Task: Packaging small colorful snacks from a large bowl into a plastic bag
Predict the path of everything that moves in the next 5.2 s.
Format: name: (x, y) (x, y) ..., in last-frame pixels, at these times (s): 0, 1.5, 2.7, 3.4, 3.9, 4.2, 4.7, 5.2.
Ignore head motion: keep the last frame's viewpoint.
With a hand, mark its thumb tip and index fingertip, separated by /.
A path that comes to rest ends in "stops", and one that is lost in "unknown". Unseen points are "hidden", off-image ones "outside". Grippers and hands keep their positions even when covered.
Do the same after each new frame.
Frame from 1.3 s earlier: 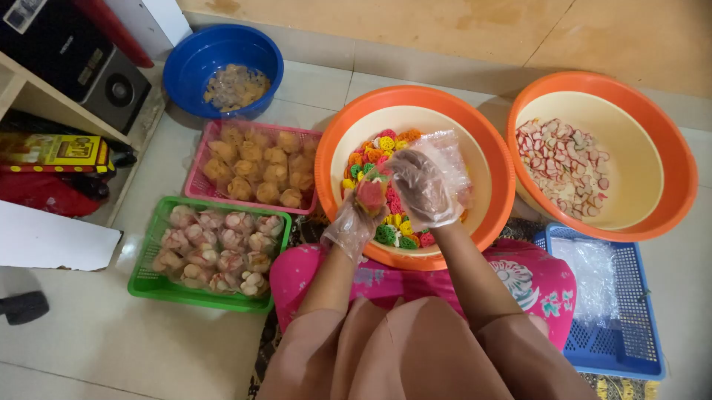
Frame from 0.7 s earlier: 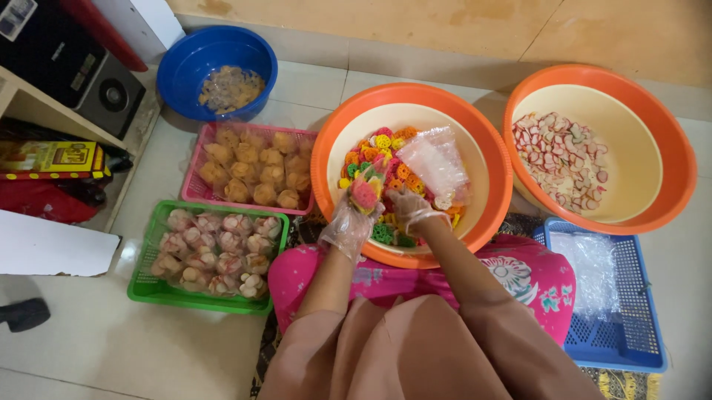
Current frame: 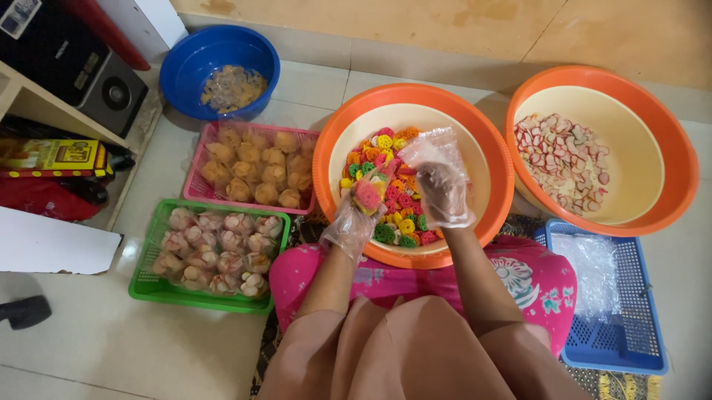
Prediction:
small plastic bag of colorful snacks: (369, 193) (365, 191) (307, 143) (307, 144) (307, 145) (304, 149) (316, 153) (301, 147)
left hand: (352, 178)/(362, 185) (359, 162)/(353, 156) (299, 122)/(296, 125) (301, 118)/(294, 120) (294, 132)/(288, 132) (297, 132)/(295, 136) (304, 133)/(301, 136) (382, 191)/(378, 188)
right hand: (420, 178)/(421, 176) (360, 176)/(362, 177) (301, 136)/(314, 130) (313, 140)/(316, 136) (319, 135)/(324, 143) (309, 135)/(310, 143) (344, 145)/(340, 139) (431, 171)/(436, 164)

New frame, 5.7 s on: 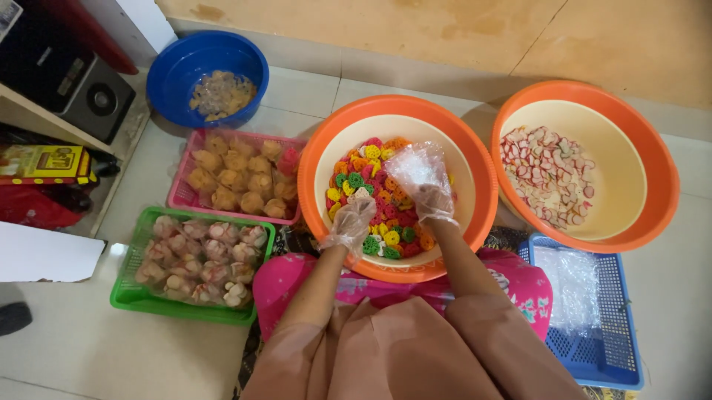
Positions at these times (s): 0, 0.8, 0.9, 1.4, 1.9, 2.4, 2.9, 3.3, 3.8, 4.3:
small clear plastic snack bag: hidden (412, 174) (411, 177) (389, 171) (378, 172) (370, 163) (355, 161) (356, 168) (368, 179) (359, 179)
left hand: (357, 222)/(366, 215) (378, 208)/(371, 208) (372, 209)/(368, 205) (400, 203)/(374, 179) (376, 183)/(368, 187) (364, 182)/(356, 183) (351, 177)/(342, 177) (353, 179)/(345, 179) (363, 191)/(364, 188) (364, 185)/(354, 181)
right hand: (417, 188)/(419, 192) (422, 200)/(424, 200) (421, 195)/(424, 194) (405, 159)/(407, 165) (381, 172)/(386, 170) (384, 181)/(386, 175) (375, 242)/(370, 228) (383, 221)/(385, 226) (372, 183)/(382, 178) (398, 187)/(395, 184)

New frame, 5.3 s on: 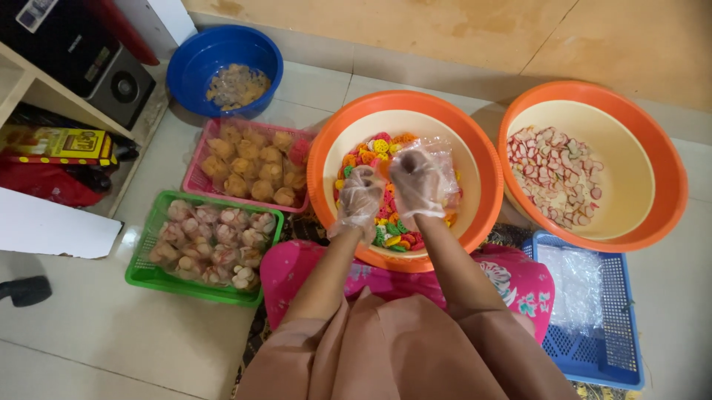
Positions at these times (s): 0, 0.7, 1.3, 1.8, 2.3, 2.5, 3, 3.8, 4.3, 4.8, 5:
small clear plastic snack bag: (380, 170) (377, 174) (377, 173) (379, 176) (379, 183) (378, 185) (371, 205) (368, 192) stops
green wheel-shaped snack: hidden hidden hidden hidden hidden hidden hidden hidden hidden (414, 167) (383, 173)
left hand: (383, 176)/(374, 173) (376, 179)/(368, 175) (377, 179)/(368, 175) (380, 182)/(371, 175) (380, 183)/(375, 174) (377, 182)/(373, 171) (360, 187)/(370, 200) (351, 182)/(358, 181) (348, 180)/(352, 177) stops
right hand: (394, 162)/(398, 162) (398, 212)/(399, 207) (406, 222)/(408, 224) (394, 173)/(400, 166) (430, 198)/(399, 163) (397, 193)/(392, 190) (386, 187)/(388, 193) (404, 174)/(404, 171) (393, 238)/(397, 234) (423, 171)/(419, 163) (395, 173)/(392, 164)

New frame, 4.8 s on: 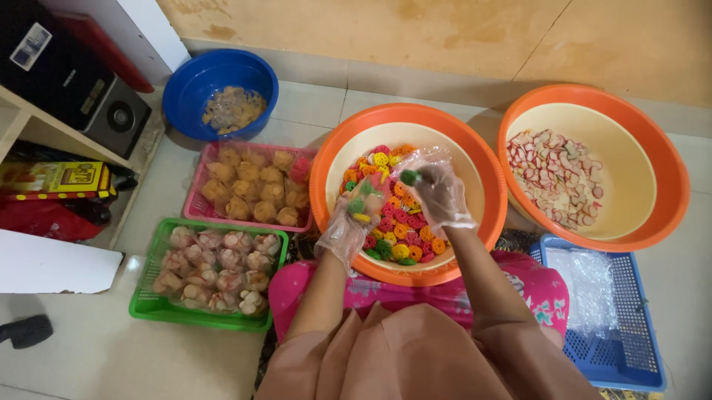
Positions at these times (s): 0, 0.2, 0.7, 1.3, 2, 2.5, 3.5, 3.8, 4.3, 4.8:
green wheel-shaped snack: (408, 177) (377, 185) (359, 201) hidden hidden hidden hidden hidden hidden hidden
right hand: (417, 180)/(412, 172) (389, 184)/(385, 175) (407, 224)/(422, 227) (418, 185)/(419, 184) (389, 160)/(383, 159) (384, 223)/(385, 208) (406, 168)/(401, 162) (389, 176)/(385, 172) (371, 166)/(372, 166) (389, 189)/(384, 187)

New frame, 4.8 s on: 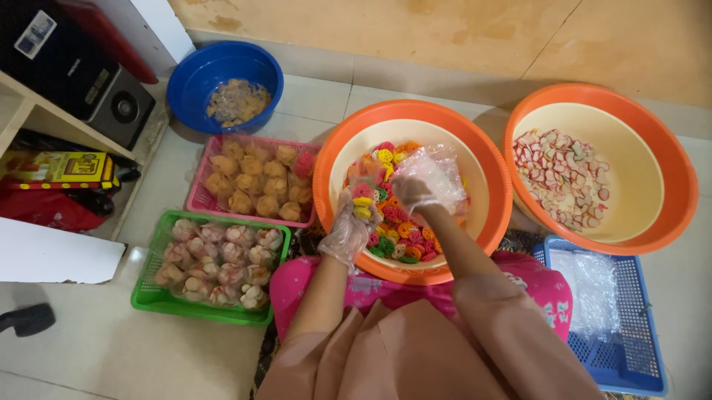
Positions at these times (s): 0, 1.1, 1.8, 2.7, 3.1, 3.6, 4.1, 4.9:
right hand: (392, 187)/(387, 185) (420, 174)/(403, 163) (387, 165)/(385, 165) (403, 198)/(403, 206) (386, 166)/(381, 163) (399, 218)/(401, 214) (403, 227)/(399, 218) (403, 152)/(405, 149)

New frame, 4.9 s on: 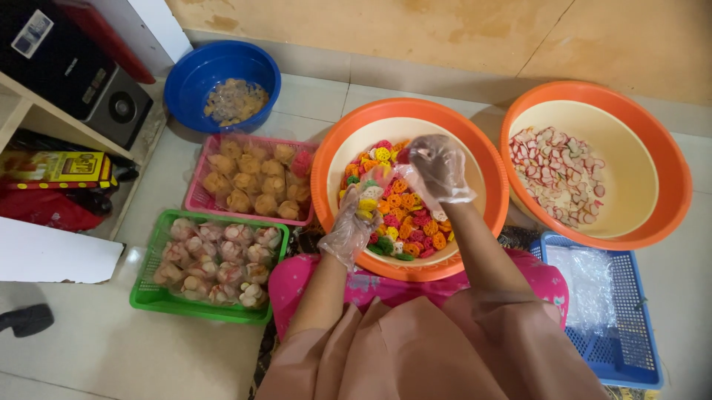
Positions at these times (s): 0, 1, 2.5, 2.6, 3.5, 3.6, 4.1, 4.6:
small clear plastic snack bag: (369, 197) (367, 207) (306, 188) (308, 191) (296, 185) stops
left hand: (353, 192)/(351, 185) (350, 190)/(348, 189) (292, 168)/(295, 168) (292, 166)/(294, 166) (342, 162)/(334, 161) (364, 172)/(355, 169) (387, 208)/(383, 201) (388, 203)/(382, 195)
right hand: (403, 149)/(405, 145) (377, 184)/(384, 187) (318, 167)/(322, 162) (330, 162)/(337, 159) (350, 176)/(344, 166) (362, 183)/(357, 170) (420, 195)/(428, 196) (435, 191)/(445, 187)

